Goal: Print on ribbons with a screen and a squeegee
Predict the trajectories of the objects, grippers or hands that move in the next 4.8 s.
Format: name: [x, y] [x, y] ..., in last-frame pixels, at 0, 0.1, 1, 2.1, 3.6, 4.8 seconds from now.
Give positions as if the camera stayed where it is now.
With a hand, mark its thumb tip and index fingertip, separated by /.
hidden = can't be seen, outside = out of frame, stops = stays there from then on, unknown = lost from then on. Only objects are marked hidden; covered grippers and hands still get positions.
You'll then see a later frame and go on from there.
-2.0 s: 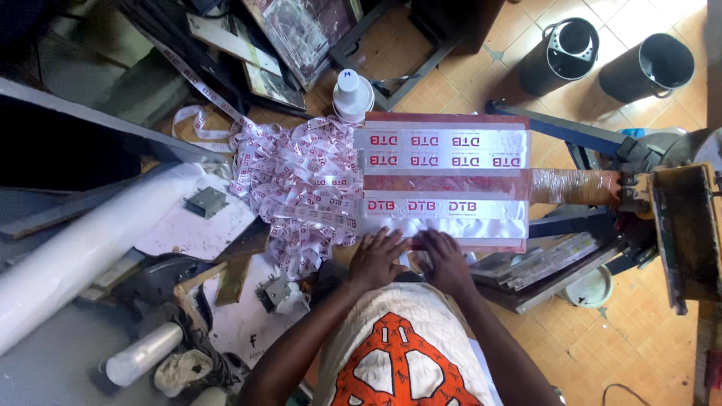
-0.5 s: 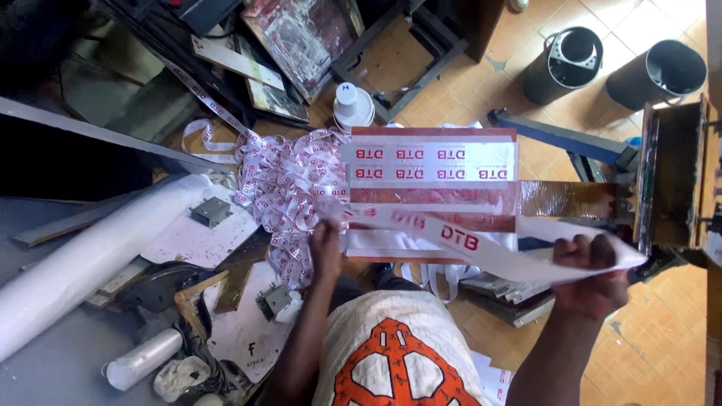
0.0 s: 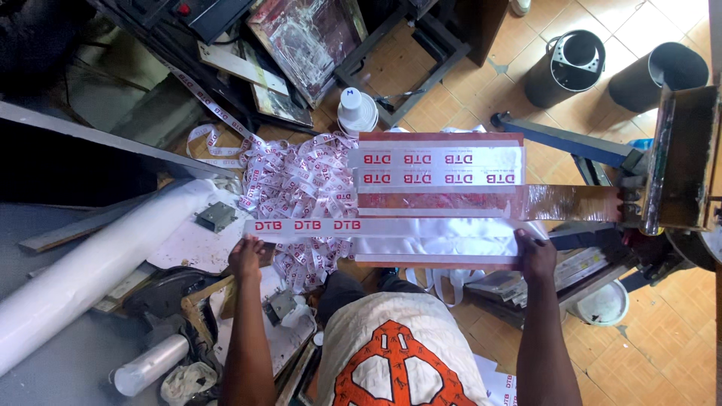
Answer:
white satin ribbon with red DTB logos: [395, 227] [389, 227] [385, 224] [431, 215] stops
white satin ribbon with red DTB logos: [440, 178] [440, 178] [440, 178] [432, 183] [377, 189] [374, 186]
left hand: [250, 232]/[252, 235] [240, 232]/[245, 236] [259, 226]/[263, 235] [358, 187]/[356, 189] [206, 203]/[214, 204] [213, 205]/[219, 208]
right hand: [516, 230]/[518, 234] [518, 228]/[520, 236] [505, 228]/[517, 241] [489, 219]/[486, 217] [515, 188]/[531, 188] [518, 189]/[532, 187]

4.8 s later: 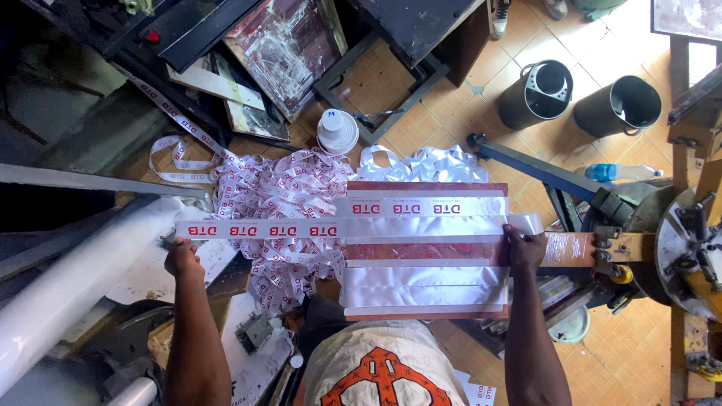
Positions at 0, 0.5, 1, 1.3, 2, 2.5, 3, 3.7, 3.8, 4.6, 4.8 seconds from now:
white satin ribbon with red DTB logos: [361, 227] [417, 229] [425, 232] stops
white satin ribbon with red DTB logos: [424, 209] [424, 209] [420, 210] [431, 211] [391, 212] [375, 213] [372, 213] [429, 208] [424, 211] stops
left hand: [180, 235]/[186, 237] [391, 262]/[390, 233] [335, 211]/[332, 215] [350, 214]/[349, 215] [217, 223]/[216, 225] [200, 216]/[201, 218] [202, 215]/[201, 217] [412, 239]/[403, 212] [399, 239]/[391, 212] outside outside
right hand: [502, 226]/[515, 224] [487, 229]/[510, 228] [500, 234]/[505, 228] [476, 235]/[459, 239] [531, 205]/[532, 208] [498, 211]/[509, 212] [499, 211]/[510, 212] [396, 247]/[408, 214] [420, 242]/[434, 210] [667, 278]/outside [672, 256]/outside

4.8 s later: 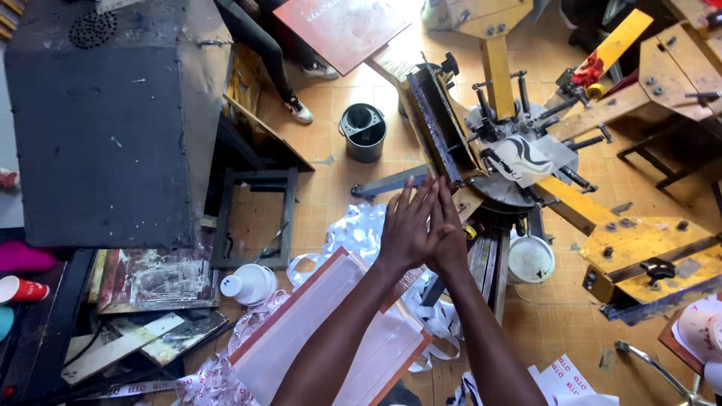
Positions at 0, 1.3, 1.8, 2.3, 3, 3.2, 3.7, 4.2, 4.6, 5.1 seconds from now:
wooden printing screen with red ink: hidden hidden outside outside outside outside [392, 369] [335, 358] [345, 333] [356, 323]
dark grey squeegee: hidden hidden hidden hidden hidden hidden hidden hidden [340, 308] [291, 301]
left hand: [455, 228]/[439, 183] [381, 374]/[385, 354] outside outside outside outside outside outside outside outside

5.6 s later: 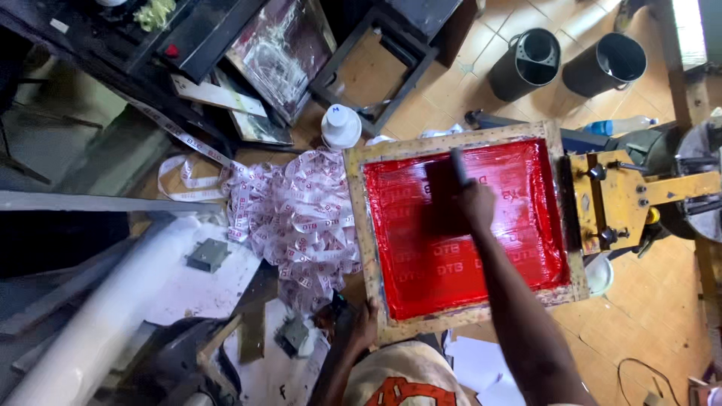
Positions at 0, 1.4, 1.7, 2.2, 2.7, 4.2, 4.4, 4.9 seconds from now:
dark grey squeegee: [461, 180] [423, 178] [349, 200] [554, 228] [478, 241] [448, 251] [403, 265] [465, 261]
left hand: [374, 303]/[373, 315] [374, 305]/[372, 296] [384, 308]/[380, 292] [373, 304]/[374, 286] [373, 294]/[368, 298] [368, 312]/[370, 295] [372, 308]/[375, 290] [369, 294]/[366, 298]
right hand: [461, 201]/[465, 196] [437, 205]/[443, 202] [388, 214]/[394, 210] [547, 245]/[554, 235] [469, 260]/[480, 255] [448, 271]/[453, 263] [405, 277]/[413, 268] [458, 262]/[462, 249]

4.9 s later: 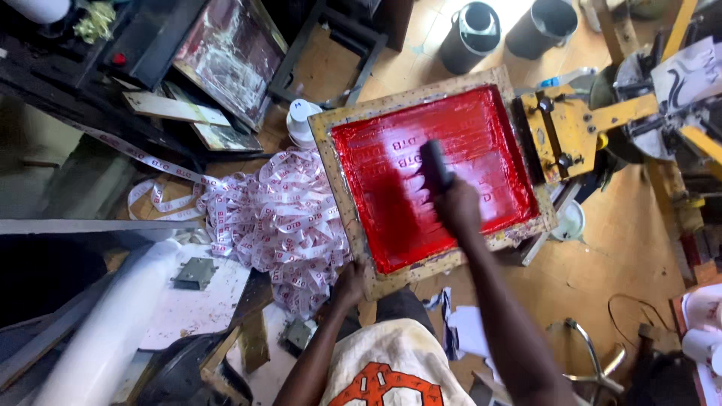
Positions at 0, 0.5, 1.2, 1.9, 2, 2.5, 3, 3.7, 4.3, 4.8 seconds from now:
white satin ribbon with red DTB logos: hidden hidden hidden [422, 226] [422, 226] [422, 226] [448, 215] [453, 218] [394, 237] [391, 236]
wooden printing screen with red ink: [433, 178] [439, 179] [453, 173] [628, 137] [620, 127] [657, 6] [657, 6] [657, 6] [657, 6] hidden
dark grey squeegee: [435, 173] [529, 124] outside outside outside outside outside hidden hidden hidden
left hand: [361, 264]/[360, 271] [358, 277]/[365, 291] [361, 264]/[359, 270] [400, 263]/[401, 279] [388, 264]/[393, 275] [371, 252]/[375, 249] [369, 251]/[368, 255] [305, 276]/[296, 268] [213, 304]/[215, 303] [217, 299]/[219, 298]
right hand: [436, 203]/[438, 192] [516, 145]/[525, 137] [427, 276]/[426, 274] [558, 390]/[568, 390] [557, 326]/[566, 336] [605, 200]/[612, 202] [526, 182]/[507, 184] [579, 181]/[581, 175] [514, 192]/[515, 193] [511, 192]/[512, 194]

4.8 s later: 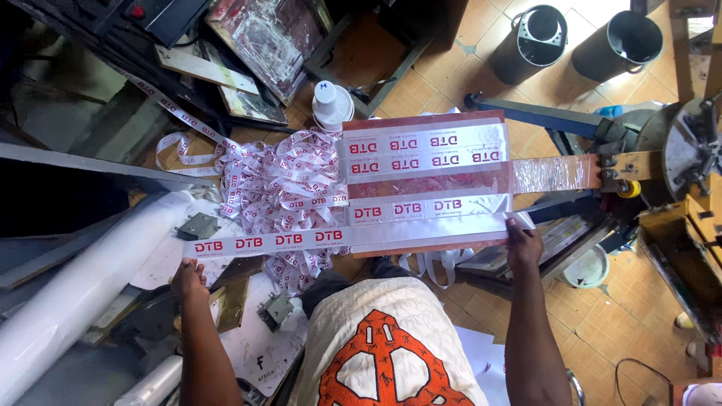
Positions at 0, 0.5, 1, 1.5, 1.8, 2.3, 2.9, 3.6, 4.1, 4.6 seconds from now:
white satin ribbon with red DTB logos: [367, 235] [365, 234] [421, 226] [429, 223] stops
white satin ribbon with red DTB logos: [429, 209] [429, 209] [429, 209] [429, 209] [429, 209] [436, 200] [407, 204] [381, 213] [379, 212] [415, 205]
left hand: [186, 255]/[189, 255] [188, 254]/[191, 253] [349, 230]/[334, 225] [333, 212]/[339, 231] [321, 209]/[337, 222] [345, 218]/[347, 222] [261, 231]/[253, 233] [223, 236]/[226, 236] [227, 232]/[230, 233] [382, 245]/[381, 217]
right hand: [511, 218]/[513, 220] [512, 218]/[514, 218] [449, 245]/[447, 240] [514, 202]/[506, 206] [508, 190]/[485, 196] [534, 199]/[537, 202] [550, 196]/[545, 200] [515, 203]/[520, 213] [502, 203]/[512, 213] [410, 243]/[410, 220]

